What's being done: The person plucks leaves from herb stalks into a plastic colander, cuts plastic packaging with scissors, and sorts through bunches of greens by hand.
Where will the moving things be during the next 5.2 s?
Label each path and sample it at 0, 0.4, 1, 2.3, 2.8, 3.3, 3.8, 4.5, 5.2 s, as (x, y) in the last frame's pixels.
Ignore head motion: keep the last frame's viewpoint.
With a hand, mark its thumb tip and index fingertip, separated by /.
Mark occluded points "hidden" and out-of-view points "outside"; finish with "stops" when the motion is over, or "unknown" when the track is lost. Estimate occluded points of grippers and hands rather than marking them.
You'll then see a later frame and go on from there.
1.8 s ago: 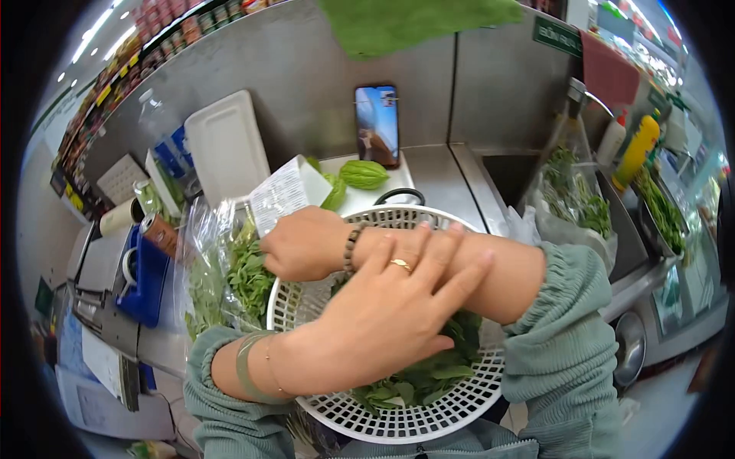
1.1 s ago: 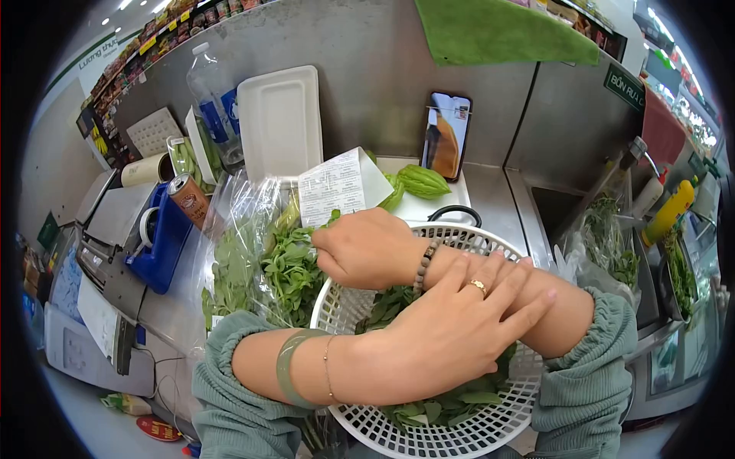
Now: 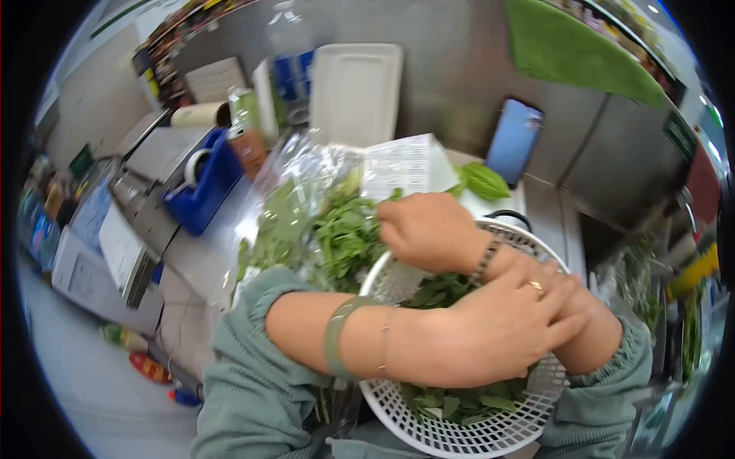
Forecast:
left hand: (523, 359)/(587, 301) (519, 363)/(591, 307) (517, 367)/(592, 307) (524, 365)/(590, 306) (526, 363)/(590, 301) (519, 357)/(595, 298) (520, 343)/(591, 287) (513, 362)/(586, 299) (513, 357)/(582, 304)

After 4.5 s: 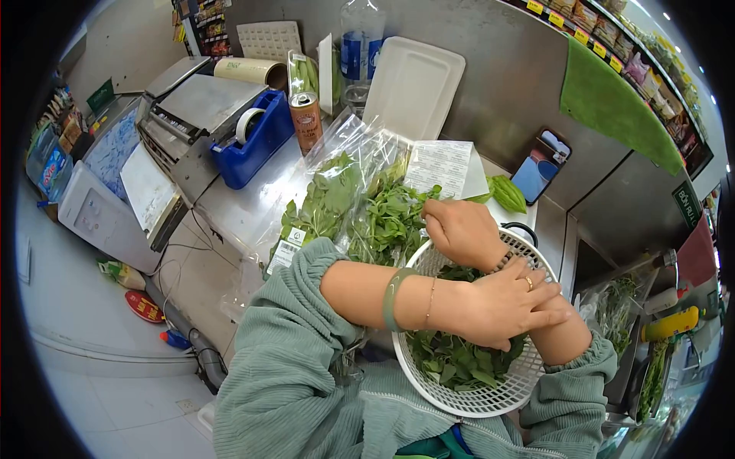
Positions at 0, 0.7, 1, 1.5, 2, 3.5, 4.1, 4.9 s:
left hand: (504, 345)/(566, 310) (505, 341)/(562, 312) (512, 343)/(565, 313) (359, 272)/(342, 218) (404, 285)/(414, 235) (394, 294)/(402, 258) (393, 291)/(403, 252) (384, 267)/(389, 239)
right hand: (434, 218)/(434, 218) (434, 218)/(435, 218) (434, 218)/(434, 218) (442, 241)/(456, 244) (455, 264)/(463, 256) (454, 266)/(459, 254) (454, 266)/(464, 254) (421, 254)/(392, 224)

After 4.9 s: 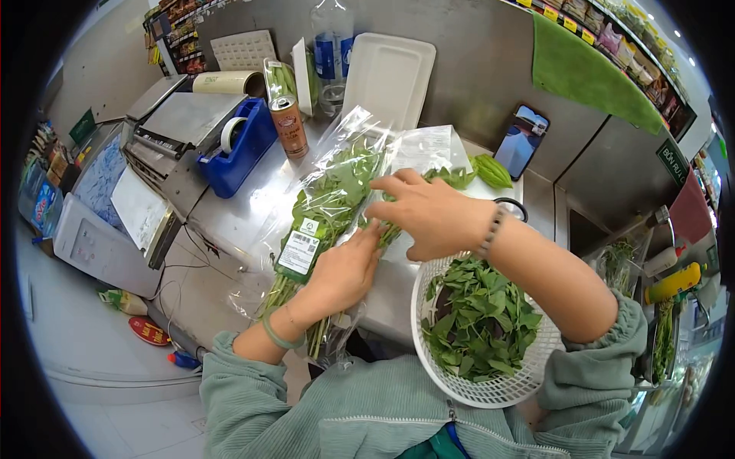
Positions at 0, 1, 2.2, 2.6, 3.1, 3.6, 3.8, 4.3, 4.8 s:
bunch of leafy greens in labelled clear plastic sleeve: (322, 212) (361, 213) (358, 244) (314, 230) (340, 191) (319, 196) (334, 201) stops
herb stalks in opened clear plastic wrapper: (379, 229) (393, 243) (381, 278) (369, 227) (482, 215) (688, 229) (657, 250) (620, 282) (615, 285)
left hand: (376, 254)/(379, 227) (361, 239)/(370, 218) (344, 276)/(362, 232) (323, 197)/(330, 219) (318, 186)/(327, 197) (298, 192)/(305, 201) (316, 199)/(318, 214) (327, 201)/(323, 219) (323, 204)/(314, 219)
right hand: (411, 237)/(379, 210) (400, 258)/(409, 254) (404, 264)/(416, 267) (433, 186)/(445, 183) (567, 184)/(575, 184) (703, 222)/(703, 212) (657, 263)/(668, 254) (613, 316)/(615, 313) (621, 319)/(621, 315)

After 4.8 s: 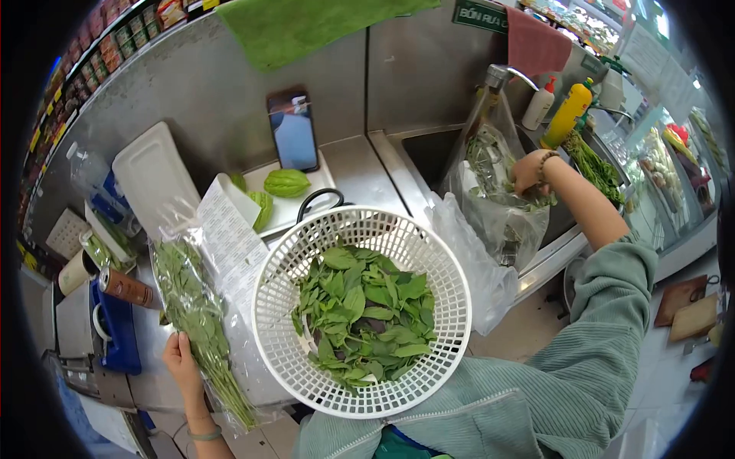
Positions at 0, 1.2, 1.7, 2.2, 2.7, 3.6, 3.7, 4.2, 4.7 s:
bunch of leafy greens in labelled clear plastic sleeve: (197, 316) (201, 326) (180, 299) (189, 329) (189, 343) (205, 338) (207, 341) (210, 332) (210, 341)
left hand: (182, 333)/(188, 347) (180, 334)/(189, 339) (177, 323)/(178, 305) (183, 347)/(166, 329) (192, 369)/(165, 352) (194, 320)/(199, 326) (196, 320)/(201, 328) (189, 334)/(191, 335) (195, 328)/(202, 336)
right hand: (527, 196)/(526, 191) (223, 300)/(232, 287) (191, 297)/(211, 300) (205, 294)/(219, 293) (212, 314)/(225, 310) (203, 330)/(212, 323) (204, 332)/(216, 327) (212, 317)/(220, 315) (207, 320)/(218, 319)

